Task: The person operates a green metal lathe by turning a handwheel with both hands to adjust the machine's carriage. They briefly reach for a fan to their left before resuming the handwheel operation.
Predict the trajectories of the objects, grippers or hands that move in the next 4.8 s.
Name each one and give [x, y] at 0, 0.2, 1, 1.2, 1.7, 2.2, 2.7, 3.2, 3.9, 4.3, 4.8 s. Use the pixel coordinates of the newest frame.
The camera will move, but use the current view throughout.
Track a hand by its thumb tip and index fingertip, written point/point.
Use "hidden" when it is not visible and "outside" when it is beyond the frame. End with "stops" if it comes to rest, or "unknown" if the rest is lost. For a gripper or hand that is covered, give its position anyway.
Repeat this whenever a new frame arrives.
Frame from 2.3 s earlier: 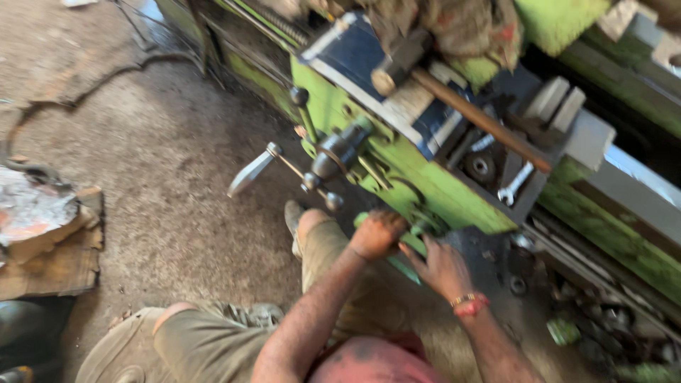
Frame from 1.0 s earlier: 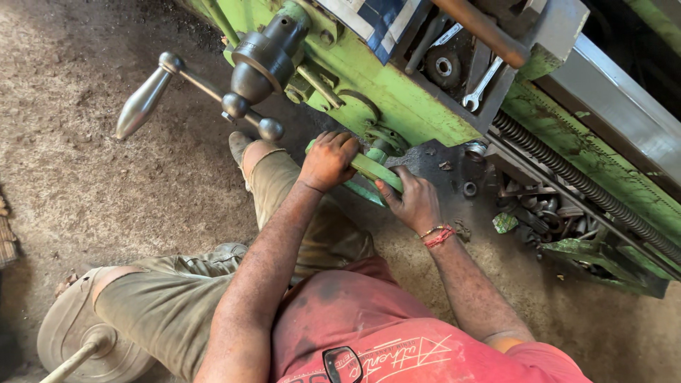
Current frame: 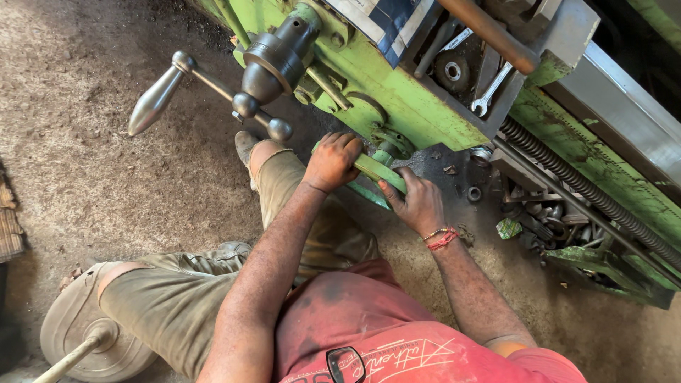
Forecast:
left hand: [357, 165]/[359, 145] [356, 164]/[358, 144] [355, 164]/[356, 144] [354, 165]/[356, 145] [354, 165]/[353, 146] [353, 164]/[351, 147] [352, 163]/[351, 147] [350, 163]/[348, 150] stops
right hand: [379, 184]/[395, 174] [379, 183]/[394, 174] [377, 181]/[395, 171] [377, 182]/[394, 171] [374, 182]/[393, 173] [373, 181]/[392, 173] [371, 180]/[389, 172] [369, 180]/[388, 170] stops

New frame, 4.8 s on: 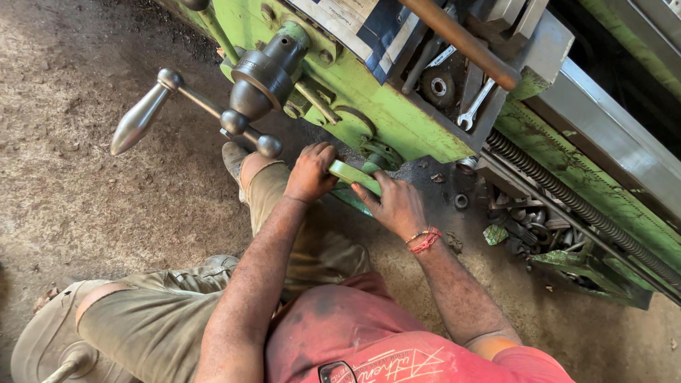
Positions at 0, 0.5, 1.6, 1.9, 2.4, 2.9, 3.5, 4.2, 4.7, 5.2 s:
left hand: [338, 169]/[332, 159] [336, 170]/[333, 159] [332, 174]/[327, 159] [344, 195]/[337, 155] [344, 184]/[322, 146] [352, 193]/[312, 161] [350, 192]/[313, 160] [347, 192]/[315, 157] [345, 191]/[319, 148] [342, 190]/[318, 146]
right hand: [354, 188]/[373, 180] [352, 187]/[372, 180] [347, 187]/[367, 177] [346, 184]/[367, 175] [343, 181]/[363, 174] [374, 203]/[380, 181] [375, 202]/[382, 190] [372, 200]/[383, 190] [369, 200]/[381, 192] [366, 198]/[379, 189]

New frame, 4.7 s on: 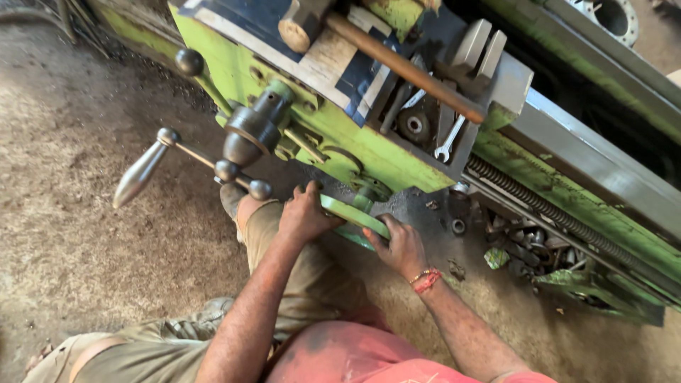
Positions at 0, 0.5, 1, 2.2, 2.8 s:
green lathe handwheel: [350, 219] [349, 219] [345, 216] [338, 213] [332, 212]
left hand: [342, 223]/[316, 183] [340, 222]/[315, 182] [337, 220]/[313, 182] [333, 217]/[309, 181] [332, 211]/[295, 174]
right hand: [365, 230]/[376, 222] [361, 229]/[374, 219] [358, 227]/[372, 217] [343, 223]/[361, 210] [338, 222]/[352, 203]

